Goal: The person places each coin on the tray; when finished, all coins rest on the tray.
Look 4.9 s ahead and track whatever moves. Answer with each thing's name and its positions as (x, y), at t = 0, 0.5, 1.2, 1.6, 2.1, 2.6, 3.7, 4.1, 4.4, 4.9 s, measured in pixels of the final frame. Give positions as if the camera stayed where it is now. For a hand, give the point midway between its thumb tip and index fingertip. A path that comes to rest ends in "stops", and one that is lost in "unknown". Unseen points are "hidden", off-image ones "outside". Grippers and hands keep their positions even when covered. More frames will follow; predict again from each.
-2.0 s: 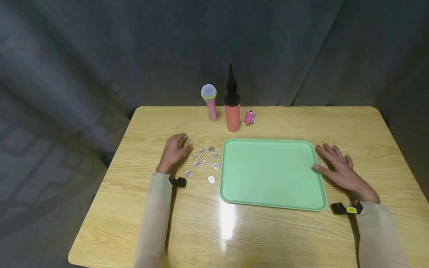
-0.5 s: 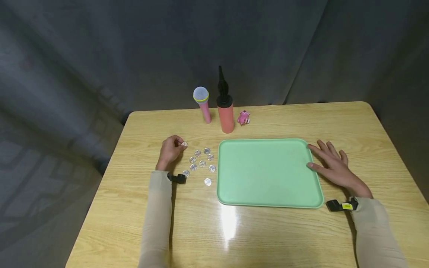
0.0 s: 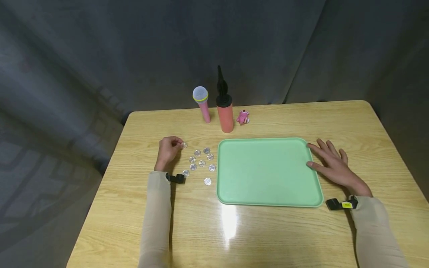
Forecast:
silver coin: (184, 145) (185, 145) (202, 144) (212, 142) (227, 144) (244, 144) (277, 150) (284, 150) (288, 151) (292, 149)
left hand: (183, 144) (184, 144) (200, 142) (210, 141) (227, 141) (246, 141) (279, 148) (288, 148) (292, 147) (298, 149)

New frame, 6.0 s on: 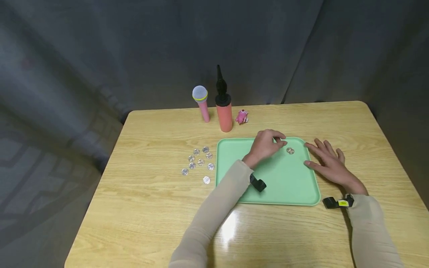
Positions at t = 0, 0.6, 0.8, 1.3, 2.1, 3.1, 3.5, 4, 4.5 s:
left hand: (290, 141) (269, 139) (261, 137) (231, 133) (200, 140) (199, 152) (200, 152) (199, 152) (196, 150)

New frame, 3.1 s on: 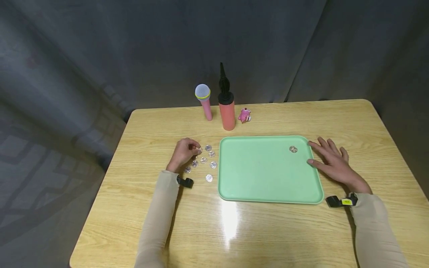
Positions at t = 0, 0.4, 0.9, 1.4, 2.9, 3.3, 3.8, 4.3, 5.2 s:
silver coin: (199, 150) (199, 149) (199, 149) (198, 149) (209, 142) (220, 141) (238, 140) (255, 143) (277, 147)
left hand: (202, 150) (202, 151) (201, 150) (198, 148) (207, 140) (220, 139) (239, 139) (257, 141) (280, 146)

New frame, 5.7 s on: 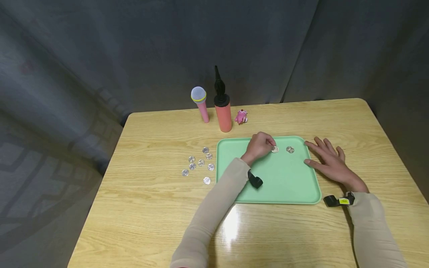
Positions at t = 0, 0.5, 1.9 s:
left hand: (278, 147) (281, 149) (269, 142)

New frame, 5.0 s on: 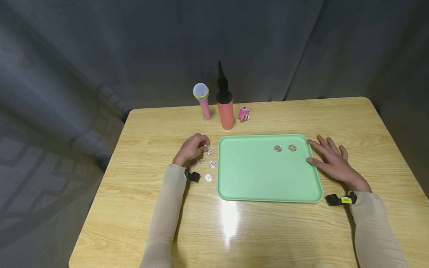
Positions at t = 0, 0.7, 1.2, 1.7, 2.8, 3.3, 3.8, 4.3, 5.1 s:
silver coin: (207, 147) (205, 146) (203, 145) (207, 141) (234, 141) (253, 143) (262, 147) stops
left hand: (210, 148) (208, 146) (203, 142) (206, 139) (236, 136) (256, 140) (266, 144) (267, 146) (269, 147)

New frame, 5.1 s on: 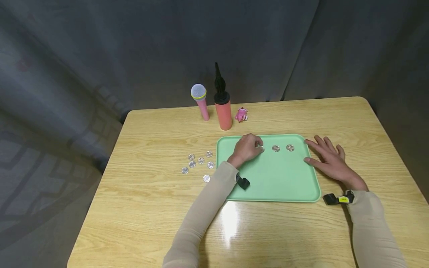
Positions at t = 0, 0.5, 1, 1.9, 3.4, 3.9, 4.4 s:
left hand: (266, 148) (261, 139) (251, 136) (208, 139) (193, 156) stops

